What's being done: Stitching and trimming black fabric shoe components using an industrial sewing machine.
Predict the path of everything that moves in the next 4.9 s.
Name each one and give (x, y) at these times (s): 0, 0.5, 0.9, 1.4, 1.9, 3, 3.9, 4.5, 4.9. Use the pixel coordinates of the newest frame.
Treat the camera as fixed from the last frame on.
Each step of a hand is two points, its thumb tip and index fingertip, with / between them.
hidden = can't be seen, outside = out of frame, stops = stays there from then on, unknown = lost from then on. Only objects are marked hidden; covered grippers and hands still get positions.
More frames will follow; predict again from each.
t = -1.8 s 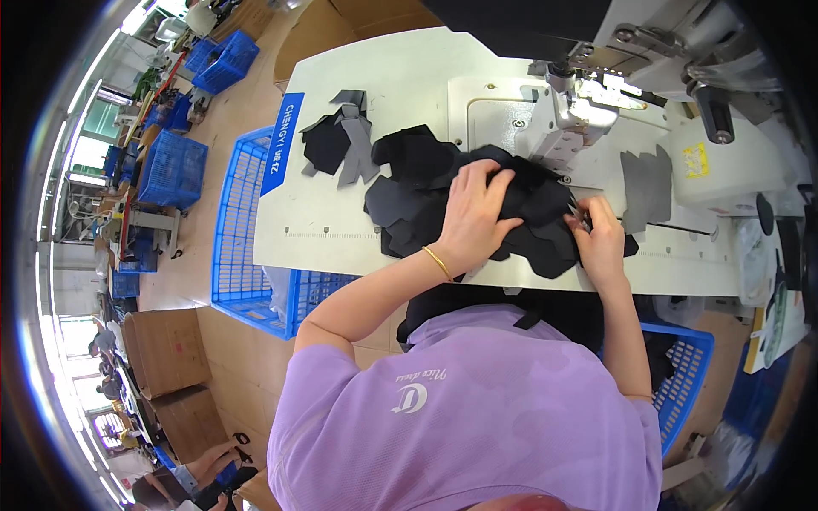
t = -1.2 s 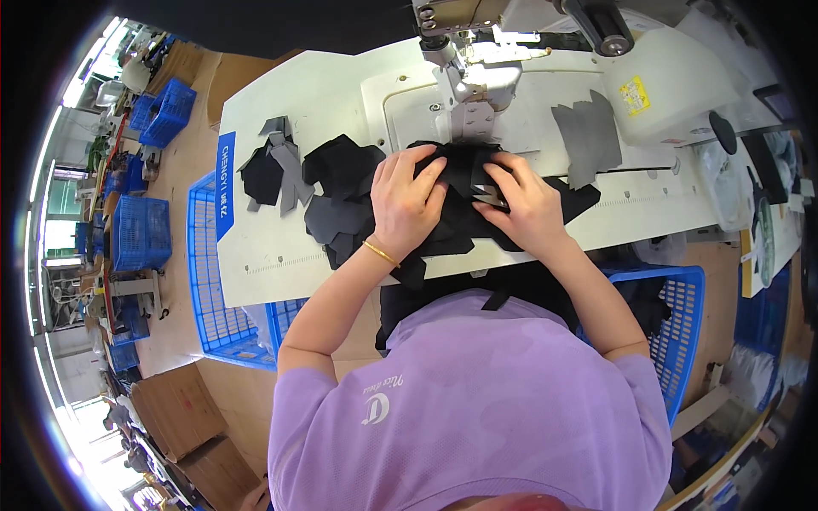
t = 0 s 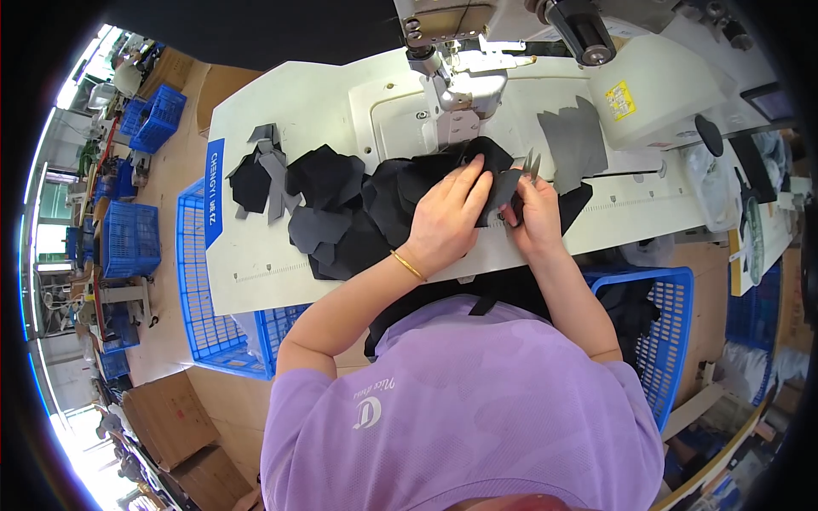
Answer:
metal thread snips: (529, 171) (583, 174) (539, 197) (539, 185) hidden (481, 184) (487, 197) (486, 206) (485, 206)
black fabric shoe panel: (491, 158) (534, 144) (458, 186) (491, 192) (399, 185) (378, 184) (382, 179) (400, 174) (402, 170)
gray fabric strip: hidden hidden hidden hidden hidden (419, 236) (423, 229) (428, 222) (429, 218)
black fabric shoe panel: (502, 195) (494, 238) stops
left hand: (471, 213)/(488, 174) (502, 256)/(494, 165) (451, 160)/(452, 167) (494, 258)/(475, 180) (432, 181)/(436, 182) (421, 173)/(439, 183) (427, 169)/(448, 173) (431, 170)/(442, 180) (428, 164)/(439, 172)
right hand: (516, 171)/(511, 172) (562, 165)/(559, 171) (509, 203)/(504, 190) (489, 184)/(489, 183) (495, 174)/(501, 166) (452, 198)/(462, 200) stops

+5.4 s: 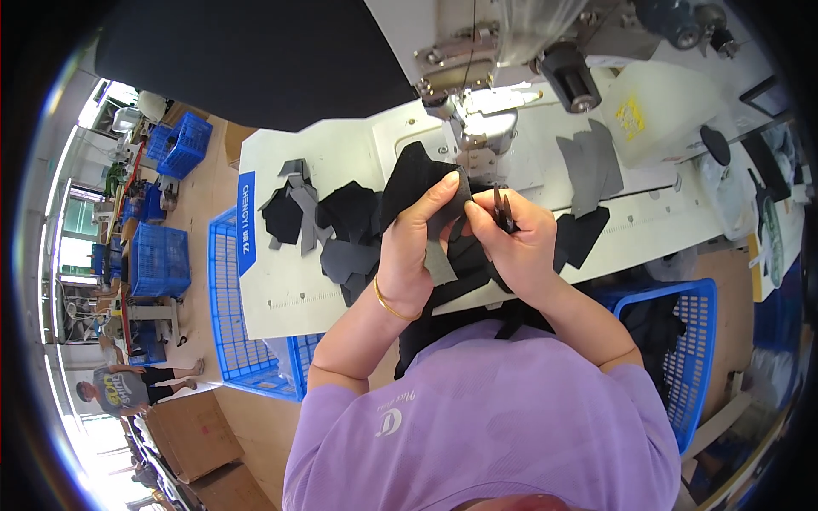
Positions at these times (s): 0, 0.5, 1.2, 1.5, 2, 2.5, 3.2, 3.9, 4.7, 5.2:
metal thread snips: (504, 212) (510, 155) (514, 151) (509, 146) (515, 151) (507, 150) (512, 148) (513, 175) (481, 188) (490, 210)
black fabric shoe panel: (413, 179) (412, 135) (405, 134) (402, 129) (409, 129) (414, 130) (416, 126) (412, 121) (413, 116) (411, 114)
gray fabric strip: (444, 224) (446, 172) (447, 164) (439, 165) (445, 165) (443, 169) (442, 171) (431, 163) (427, 158) (425, 158)
left hand: (446, 174)/(458, 184) (446, 137)/(465, 145) (442, 126)/(456, 136) (442, 129)/(446, 125) (453, 141)/(451, 130) (459, 144)/(458, 138) (457, 146)/(460, 144) (450, 129)/(450, 123) (438, 120)/(441, 114) (436, 118)/(442, 112)
right hand: (470, 210)/(473, 211) (475, 161)/(469, 168) (477, 153)/(471, 162) (474, 149)/(466, 154) (491, 155)/(476, 160) (476, 155)/(469, 167) (480, 151)/(475, 170) (480, 166)/(472, 159) (472, 184)/(466, 136) (486, 207)/(478, 172)

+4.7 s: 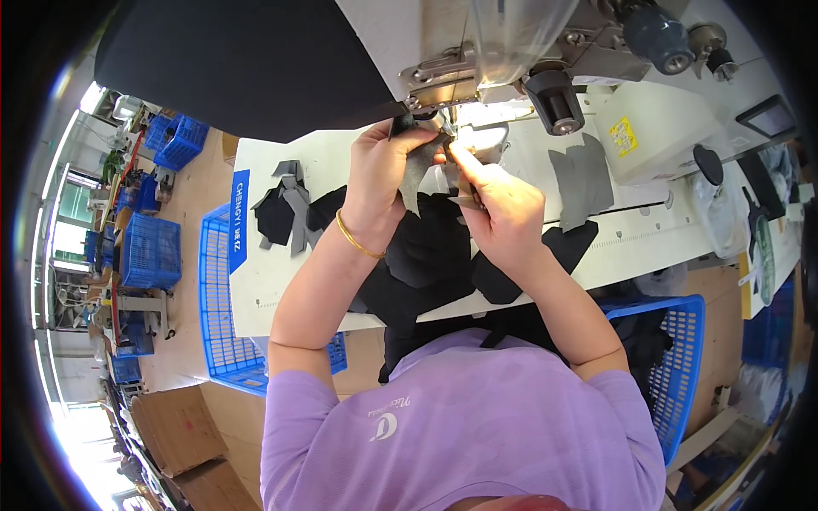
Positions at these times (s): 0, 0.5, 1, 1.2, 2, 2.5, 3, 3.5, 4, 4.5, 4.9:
metal thread snips: (468, 201) (476, 222) (490, 234) (476, 227) (447, 191) (455, 187) (483, 190) (497, 205) (503, 206) (505, 207) (511, 216)
black fabric shoe panel: (405, 126) (404, 124) (390, 124) (400, 124) (433, 270) (438, 267) (441, 273) (452, 283) (460, 288) (405, 229) (439, 224)
gray fabric strip: (417, 169) (415, 168) (413, 170) (417, 187) (407, 251) hidden hidden hidden hidden (440, 264) (455, 267)
left hand: (430, 131)/(434, 126) (428, 129)/(434, 123) (415, 122)/(424, 123) (428, 129)/(431, 128) (428, 214)/(423, 200) (429, 216)/(439, 209) (430, 220)/(438, 219) (445, 237)/(451, 231) (445, 240)/(460, 232) (452, 236)/(454, 223) (469, 239)/(475, 236)
right hand: (460, 196)/(456, 149) (473, 218)/(467, 184) (479, 237)/(474, 213) (483, 236)/(480, 216) (453, 187)/(437, 195) (467, 187)/(450, 193) (469, 201)/(459, 204) (476, 223)/(467, 226) (479, 225)/(470, 229) (478, 223)/(471, 216) (489, 229)/(488, 222)

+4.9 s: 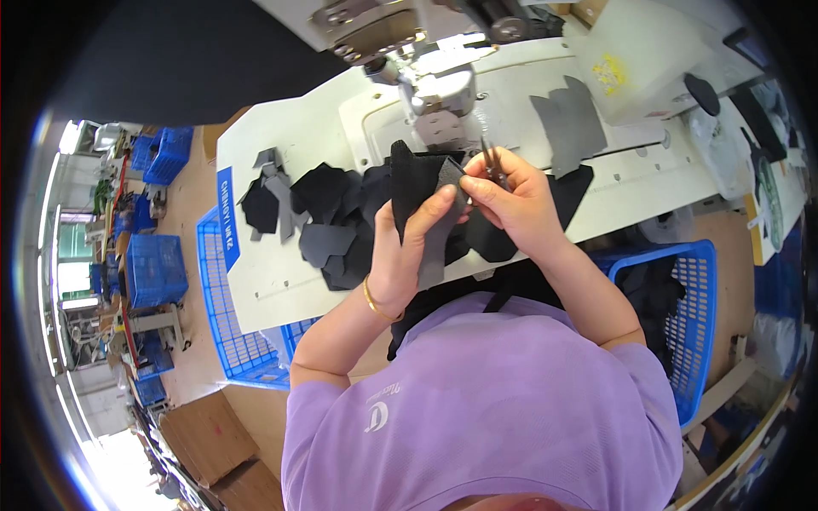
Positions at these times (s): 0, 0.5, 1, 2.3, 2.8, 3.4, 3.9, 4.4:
metal thread snips: (493, 166) (682, 162) (696, 180) (508, 190) (520, 149) (566, 148) (547, 146) (565, 104)
black fabric shoe panel: (412, 183) (651, 141) (666, 137) stops
gray fabric strip: (438, 227) (649, 204) (657, 178) stops
black fabric shoe panel: hidden (503, 188) (503, 188) (479, 181) (493, 170) (433, 161) (391, 199) (360, 201)
black fabric shoe panel: (493, 240) (493, 240) (528, 227) (448, 203) (503, 239) (492, 227) stops
left hand: (452, 196)/(459, 192) (435, 207)/(447, 207) (519, 240)/(519, 203) (446, 189)/(426, 179) (492, 227)/(513, 225) (461, 184)/(459, 183) (444, 190)/(447, 200) (418, 183)/(430, 188)
right hand: (471, 182)/(469, 175) (668, 160)/(664, 154) (685, 170)/(684, 162) (510, 194)/(505, 176) (507, 150)/(522, 138) (535, 147)/(529, 146) (524, 148)/(524, 143) (540, 127)/(546, 119)

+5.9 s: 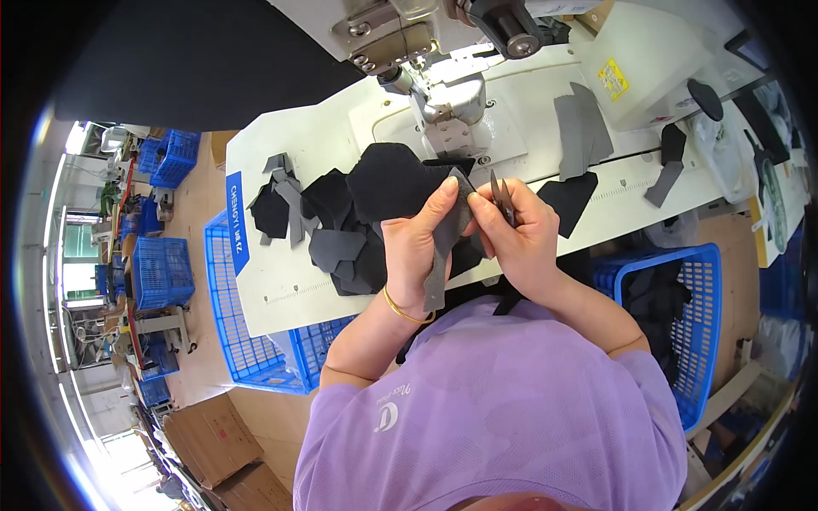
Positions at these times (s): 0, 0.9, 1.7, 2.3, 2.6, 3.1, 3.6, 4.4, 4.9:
metal thread snips: (502, 199) (496, 208) (489, 202) (468, 132) (471, 115) stops
black fabric shoe panel: (390, 181) (388, 173) (377, 171) (358, 124) (359, 113) (361, 110) stops
gray fabric strip: (445, 236) (437, 232) (430, 225) (411, 168) (408, 149) (406, 152) (404, 157) (400, 150) (402, 142)
left hand: (440, 185)/(448, 184) (440, 171)/(449, 178) (430, 166)/(446, 179) (411, 118)/(429, 121) (408, 101)/(422, 104) (409, 105)/(418, 106) stops
right hand: (474, 201)/(476, 202) (463, 209)/(473, 202) (461, 200)/(465, 199) (441, 140)/(438, 146) (442, 123)/(441, 135) (443, 126)/(441, 135) stops

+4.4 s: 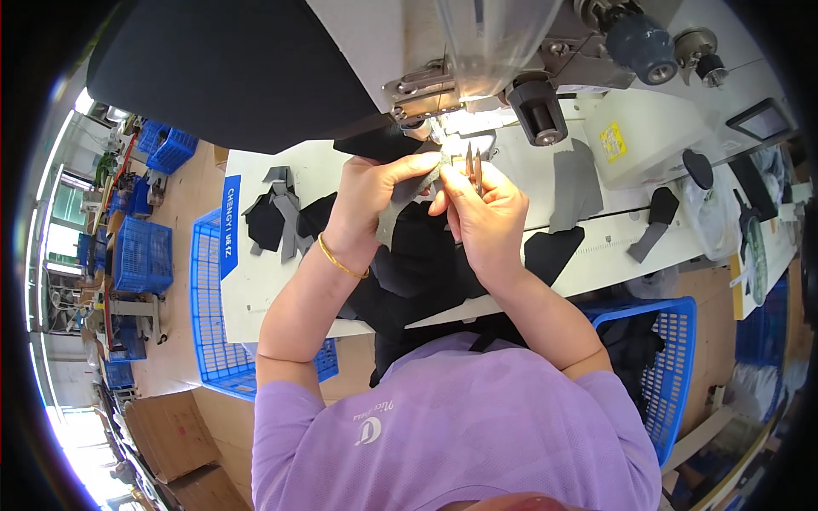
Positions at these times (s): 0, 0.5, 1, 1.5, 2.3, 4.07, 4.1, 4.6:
metal thread snips: (474, 169) (477, 168) (473, 175) (468, 183) (479, 194) (468, 222) (460, 225) (446, 234)
black fabric shoe panel: (374, 141) (377, 138) (386, 135) (390, 129) (388, 125) (357, 202) (352, 204) (253, 218)
gray fabric strip: (409, 189) (412, 181) (395, 189) (393, 178) (398, 171) (395, 249) (394, 249) (276, 217)
left hand: (428, 155)/(433, 146) (428, 151)/(433, 145) (426, 147)/(431, 135) (423, 139)/(426, 140) (408, 129)/(418, 131) (405, 220)/(411, 233) (404, 221)/(410, 233) (267, 198)/(280, 199)
right hand: (450, 169)/(442, 181) (453, 169)/(445, 185) (449, 178)/(439, 186) (445, 185)/(436, 193) (463, 194)/(454, 201) (464, 234)/(474, 218) (457, 236)/(467, 220) (446, 247)/(454, 228)

